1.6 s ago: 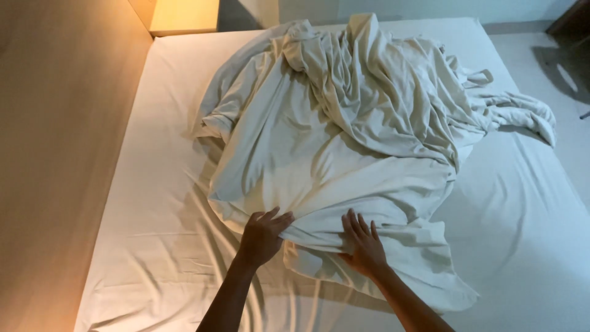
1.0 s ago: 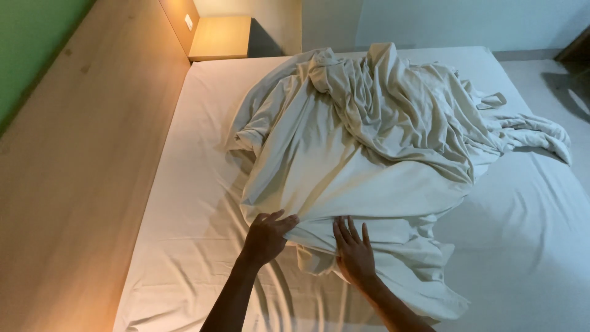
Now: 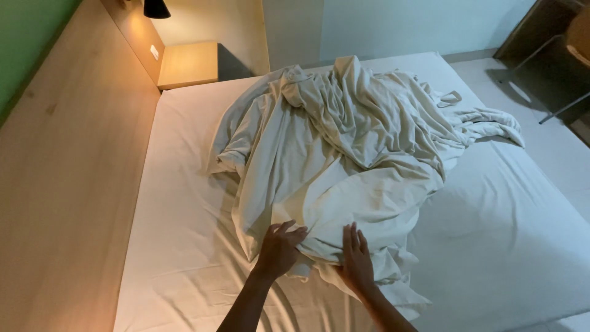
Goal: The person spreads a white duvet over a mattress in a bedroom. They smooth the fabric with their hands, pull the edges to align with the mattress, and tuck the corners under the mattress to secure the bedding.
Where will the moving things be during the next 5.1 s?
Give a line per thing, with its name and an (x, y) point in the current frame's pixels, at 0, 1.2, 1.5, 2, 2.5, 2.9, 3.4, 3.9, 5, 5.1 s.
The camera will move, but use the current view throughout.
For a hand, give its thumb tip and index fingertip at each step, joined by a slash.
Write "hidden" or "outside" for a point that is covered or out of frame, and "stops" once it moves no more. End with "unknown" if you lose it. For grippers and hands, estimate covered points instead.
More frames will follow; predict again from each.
white duvet: (341, 161) (349, 168) (349, 168) (349, 168) (349, 168) (349, 168) (349, 168) (349, 168) (356, 179) (355, 176)
left hand: (296, 244)/(305, 231) (276, 264)/(269, 246) (297, 272)/(287, 253) (344, 299)/(329, 282) outside/(362, 324) outside outside/(402, 330) (400, 311)/(379, 304) (375, 270)/(364, 263) (385, 264)/(375, 255)
right hand: (330, 260)/(347, 226) (347, 289)/(347, 250) (375, 281)/(368, 246) (420, 256)/(406, 226) (433, 260)/(416, 233) (454, 269)/(435, 246) (449, 262)/(429, 242) (415, 254)/(399, 238) (393, 226)/(384, 222) (397, 219)/(388, 214)

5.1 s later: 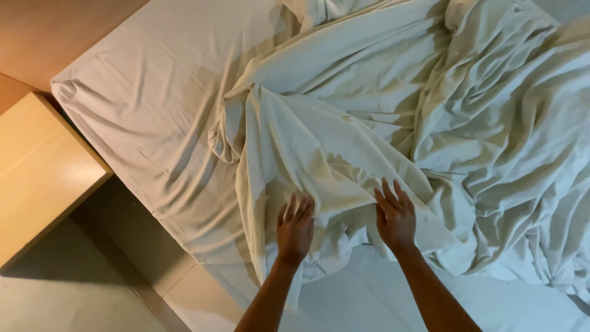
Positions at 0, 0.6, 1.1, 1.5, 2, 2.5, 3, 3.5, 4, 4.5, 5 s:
white duvet: (410, 136) (415, 149) (413, 141) (410, 138) (407, 139) (425, 135) (435, 153) (429, 171) (453, 166) (438, 174) (426, 170)
left hand: (311, 219)/(312, 202) (378, 219)/(379, 199) (299, 220)/(275, 198) (312, 192)/(285, 171) (306, 195)/(303, 179) (318, 216)/(316, 197) (304, 289)/(308, 269) (310, 326)/(289, 284) outside/(316, 298) (335, 260)/(332, 231) (338, 295)/(342, 254)
right hand: (378, 204)/(376, 189) (378, 224)/(383, 195) (330, 230)/(331, 205) (308, 215)/(323, 181) (306, 212)/(323, 183) (310, 227)/(340, 202) (342, 268)/(335, 246) (362, 290)/(356, 261) (357, 311)/(380, 279) (338, 320)/(368, 283) (344, 296)/(352, 271)

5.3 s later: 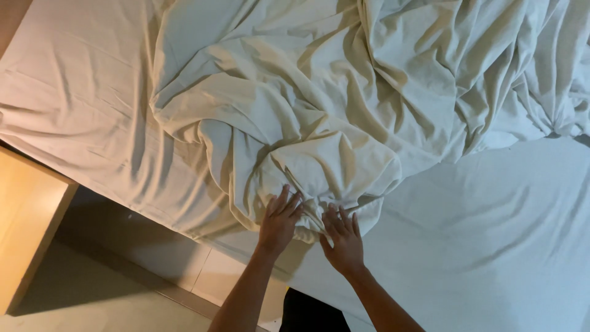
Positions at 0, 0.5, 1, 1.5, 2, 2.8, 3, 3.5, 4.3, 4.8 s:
white duvet: (364, 65) (368, 69) (350, 83) (359, 88) (377, 48) (443, 116) (460, 122) (440, 153) (409, 227) (387, 267)
left hand: (296, 214)/(302, 206) (279, 240)/(285, 218) (282, 234)/(290, 190) (277, 223)/(287, 205) (246, 265)/(258, 248) outside/(294, 310) (269, 325)/(286, 305) outside outside outside
right hand: (322, 234)/(323, 212) (313, 235)/(307, 218) (310, 235)/(310, 207) (314, 234)/(313, 217) (287, 278)/(302, 237) outside/(319, 325) outside outside outside outside

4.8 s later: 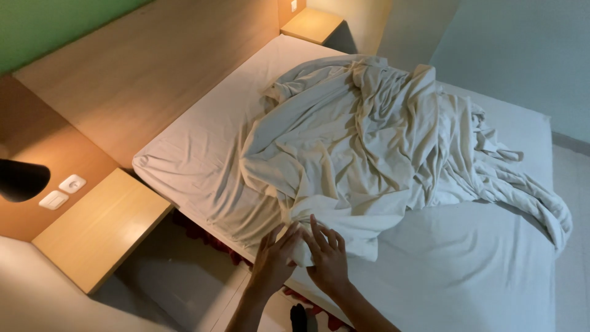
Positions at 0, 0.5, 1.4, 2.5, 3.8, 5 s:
white duvet: (369, 152) (362, 156) (343, 119) (323, 113) (314, 121) (299, 115)
left hand: (297, 264)/(299, 228) (255, 268)/(260, 248) (245, 211)/(224, 218) (260, 223)/(233, 214) (257, 248)/(232, 231) (221, 209)/(185, 199)
right hand: (311, 256)/(304, 228) (299, 258)/(278, 231) (271, 209)/(258, 197) (264, 217)/(249, 205) (251, 224)/(229, 212) (225, 198)/(201, 185)

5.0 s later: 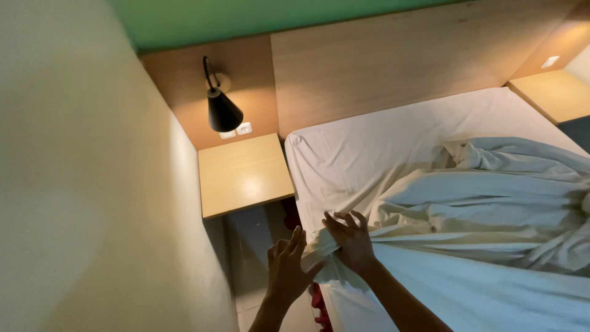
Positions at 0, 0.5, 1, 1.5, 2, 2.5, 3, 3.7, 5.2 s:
white duvet: (493, 235) (481, 211) (465, 196) (474, 187) (480, 194) (474, 185) (469, 167) (480, 142) (511, 257)
left hand: (328, 265)/(304, 229) (310, 228)/(312, 221) (316, 213)/(318, 203) (340, 208)/(328, 185) (336, 200)/(342, 189) (334, 195)/(339, 182) (339, 162)/(344, 155) (341, 127)/(345, 117) (342, 182)/(347, 173)
right hand: (336, 246)/(325, 220) (328, 236)/(321, 218) (338, 227)/(329, 227) (345, 200)/(343, 190) (358, 219)/(348, 194) (356, 204)/(354, 179) (350, 172)/(351, 151) (354, 136)/(359, 114) (386, 210)/(398, 197)

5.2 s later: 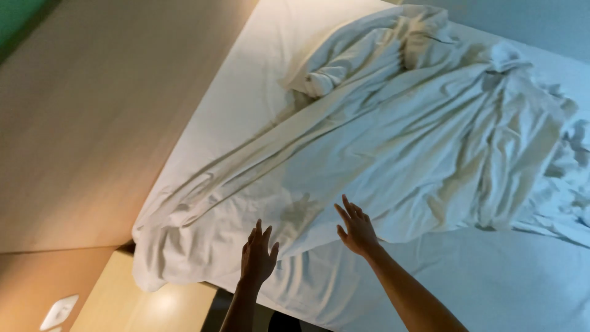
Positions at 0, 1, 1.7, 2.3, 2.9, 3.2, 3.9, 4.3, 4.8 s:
white duvet: (410, 138) (410, 138) (406, 145) (394, 157) (394, 166) (397, 166) (403, 159) (418, 154) (432, 156)
left hand: (276, 245)/(269, 226) (403, 228)/(402, 210) (390, 199)/(380, 179) (382, 201)/(377, 185) (380, 204)/(377, 188) (384, 206)/(381, 189) (419, 201)/(417, 179) (414, 192)/(416, 181) (439, 235)/(443, 220)
right hand: (338, 227)/(337, 204) (442, 236)/(447, 216) (418, 203)/(430, 186) (412, 204)/(424, 191) (412, 210)/(422, 196) (416, 210)/(427, 195) (424, 200)/(431, 186) (428, 202)/(433, 186) (461, 227)/(453, 204)

